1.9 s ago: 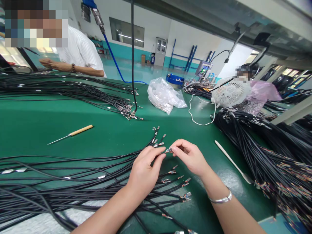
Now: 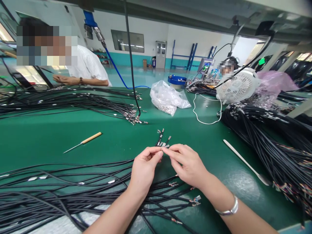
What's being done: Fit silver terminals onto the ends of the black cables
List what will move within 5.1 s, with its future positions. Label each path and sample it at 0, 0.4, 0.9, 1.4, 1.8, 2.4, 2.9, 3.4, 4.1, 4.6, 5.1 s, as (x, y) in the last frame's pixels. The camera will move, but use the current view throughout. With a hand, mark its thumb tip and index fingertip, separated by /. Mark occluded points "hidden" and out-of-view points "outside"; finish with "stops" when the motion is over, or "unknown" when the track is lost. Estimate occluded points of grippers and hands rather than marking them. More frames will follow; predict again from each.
black cable with silver terminal: (162, 149) (163, 150) (168, 151) (171, 154) (176, 165) (165, 148) (164, 148) (164, 148) hidden hidden hidden
black cable with silver terminal: hidden hidden hidden hidden hidden hidden (172, 159) (177, 157) (189, 148) stops
left hand: (164, 153)/(164, 151) (164, 154)/(165, 152) (169, 156)/(169, 152) (170, 158)/(171, 156) (169, 170)/(174, 168) (169, 174)/(177, 172) (164, 168)/(168, 160) (162, 166)/(167, 165) (188, 152)/(190, 151) (189, 150)/(190, 154) (186, 153)/(189, 152)
right hand: (174, 158)/(162, 148) (175, 158)/(163, 152) (177, 148)/(174, 146) (173, 151)/(177, 156) (181, 161)/(185, 164) (175, 148)/(165, 143) (181, 155)/(176, 150) (187, 153)/(185, 152) (193, 148)/(189, 144) (191, 148)/(190, 148) (193, 150)/(193, 153)

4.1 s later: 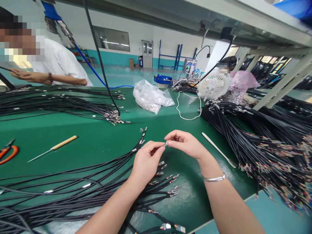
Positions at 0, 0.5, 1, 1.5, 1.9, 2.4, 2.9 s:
right hand: (168, 143)/(166, 140) (167, 144)/(166, 144) (167, 145)/(169, 149) stops

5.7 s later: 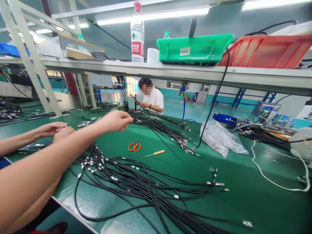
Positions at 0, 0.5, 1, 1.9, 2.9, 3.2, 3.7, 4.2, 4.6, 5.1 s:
black cable with silver terminal: (137, 121) (149, 110) (151, 119) hidden hidden hidden hidden hidden hidden hidden
black cable with silver terminal: hidden hidden hidden hidden hidden (226, 196) (229, 190) (237, 186) (241, 190) (236, 189)

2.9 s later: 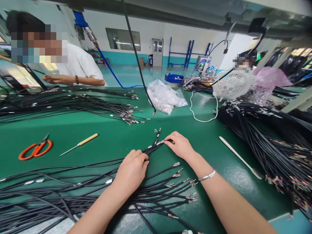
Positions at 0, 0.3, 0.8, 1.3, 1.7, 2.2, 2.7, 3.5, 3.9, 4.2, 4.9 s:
black cable with silver terminal: hidden (161, 158) (162, 153) (164, 149) (165, 153) (164, 151) stops
left hand: (146, 160)/(148, 162) (151, 168)/(155, 166) (152, 163)/(154, 159) (167, 153)/(168, 157) (167, 158)/(170, 153) (161, 158)/(163, 155) (165, 155)/(169, 153) (164, 155)/(169, 154) (163, 156)/(168, 154) (163, 156)/(166, 156) (162, 155)/(165, 152)
right hand: (167, 142)/(166, 141) (166, 139)/(164, 137) (168, 146)/(166, 148) (169, 145)/(166, 143) (169, 149)/(166, 149) (169, 146)/(166, 145) (170, 150)/(167, 149) (168, 149)/(166, 147) (168, 149)/(165, 148) (166, 152)/(165, 151) (167, 148)/(167, 151)

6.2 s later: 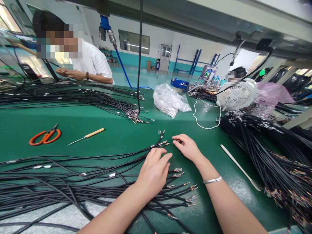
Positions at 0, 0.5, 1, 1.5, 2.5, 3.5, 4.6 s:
black cable with silver terminal: hidden (170, 146) (172, 150) (170, 151) (170, 153) (163, 144) hidden
black cable with silver terminal: hidden hidden hidden hidden hidden (169, 164) (164, 153)
left hand: (166, 162)/(173, 155) (166, 155)/(170, 147) (169, 155)/(173, 154) (170, 153)/(172, 157) (170, 152)/(171, 156) (161, 166)/(165, 170) (158, 155)/(160, 157)
right hand: (173, 142)/(171, 139) (177, 145)/(176, 146) (178, 149)/(176, 146) (175, 149)/(176, 152) (173, 150)/(176, 154) (176, 149)/(179, 154) (170, 151)/(168, 151)

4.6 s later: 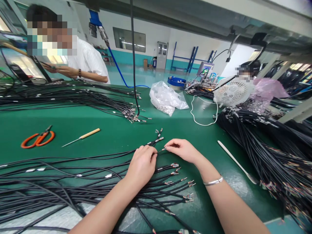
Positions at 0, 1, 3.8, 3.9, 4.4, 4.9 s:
black cable with silver terminal: (161, 151) (164, 149) (6, 68) (28, 79) hidden hidden
left hand: (155, 154)/(158, 155) (161, 152)/(164, 150) outside outside (84, 152)/(93, 148) (140, 163)/(142, 167)
right hand: (168, 149)/(166, 149) (168, 151)/(167, 148) (108, 101)/(114, 98) (113, 100)/(116, 100) (135, 109)/(135, 107) (172, 137)/(170, 138)

